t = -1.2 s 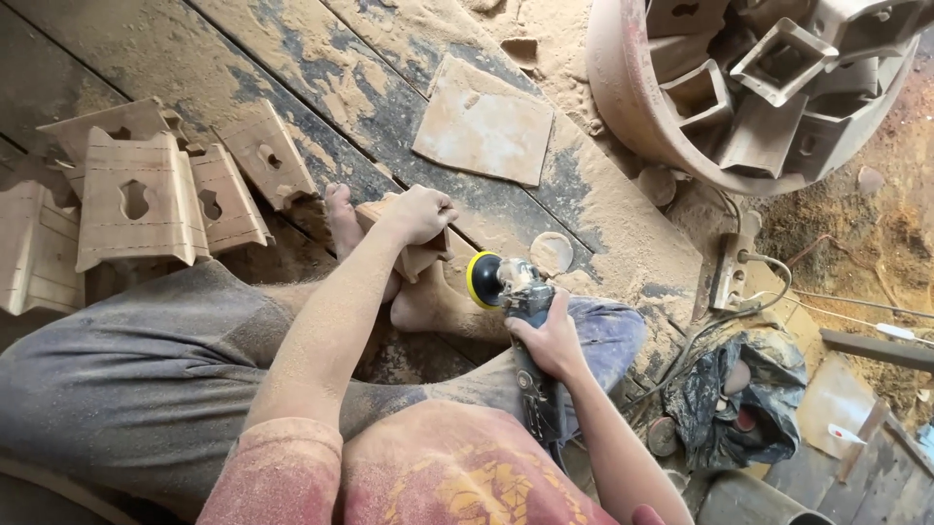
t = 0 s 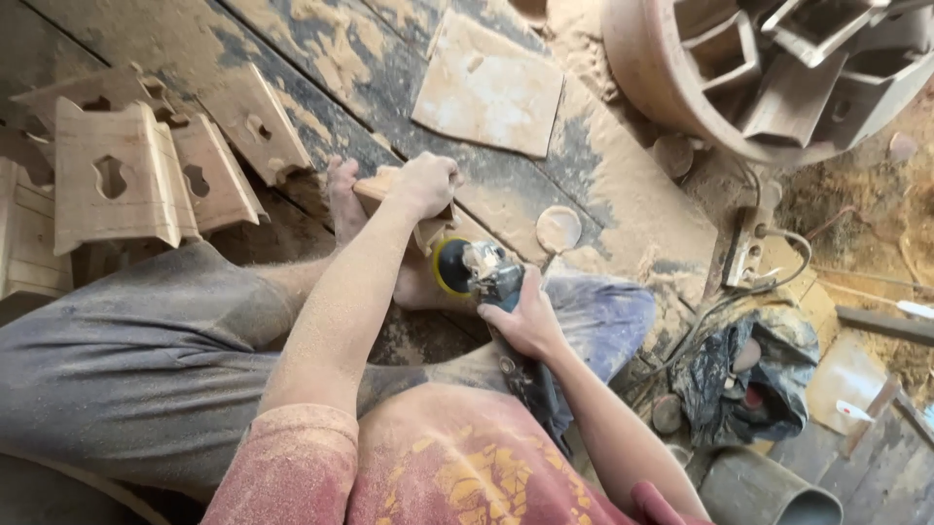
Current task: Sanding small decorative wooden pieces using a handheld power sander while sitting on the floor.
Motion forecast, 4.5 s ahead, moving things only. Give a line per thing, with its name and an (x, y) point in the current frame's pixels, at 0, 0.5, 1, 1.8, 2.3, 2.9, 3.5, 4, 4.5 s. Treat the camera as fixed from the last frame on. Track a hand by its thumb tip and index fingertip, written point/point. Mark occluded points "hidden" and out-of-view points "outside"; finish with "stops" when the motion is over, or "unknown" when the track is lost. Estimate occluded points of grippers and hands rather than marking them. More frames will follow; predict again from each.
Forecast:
handheld power sander with yellow disc: (493, 281) (484, 283) (486, 288) (491, 279) (502, 284) (529, 282) (518, 270) (498, 267) (509, 262)
left hand: (457, 179)/(456, 188) (457, 177)/(457, 188) (459, 178)/(457, 186) (459, 179)/(456, 187) (451, 186)/(455, 188) (389, 219)/(385, 175) (447, 180)/(438, 192) (452, 186)/(449, 199) (457, 188)/(451, 198)
right hand: (482, 312)/(516, 278) (471, 314)/(508, 274) (471, 313)/(507, 286) (472, 314)/(506, 282) (483, 313)/(520, 286) (509, 305)/(547, 289) (500, 300)/(535, 271) (480, 299)/(518, 263) (491, 290)/(529, 266)

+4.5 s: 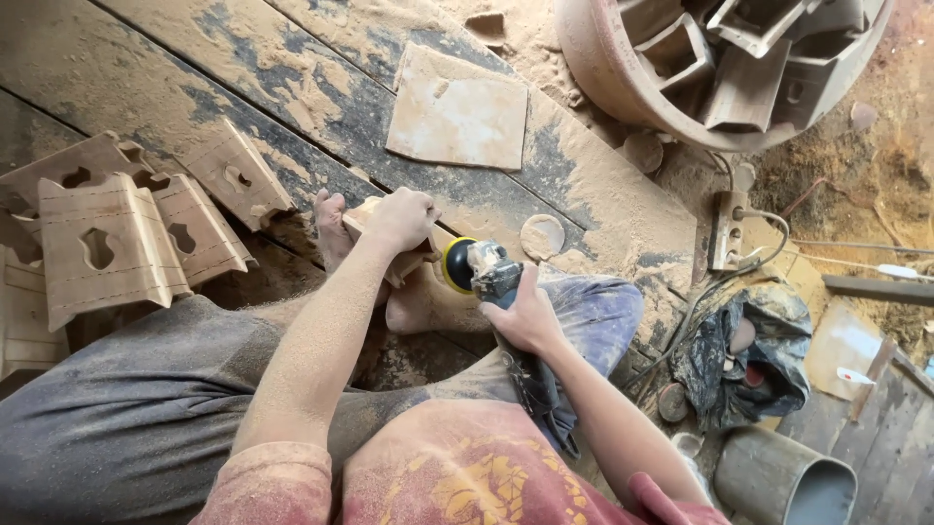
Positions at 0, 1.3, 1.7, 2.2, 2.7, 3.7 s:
handheld power sander with yellow disc: (496, 279) (489, 286) (483, 287) (506, 287) (476, 303) (472, 311)
right hand: (481, 308)/(516, 279) (476, 315)/(510, 280) (472, 321)/(503, 284) (492, 315)/(527, 288) (468, 338)/(498, 298) (463, 342)/(494, 299)

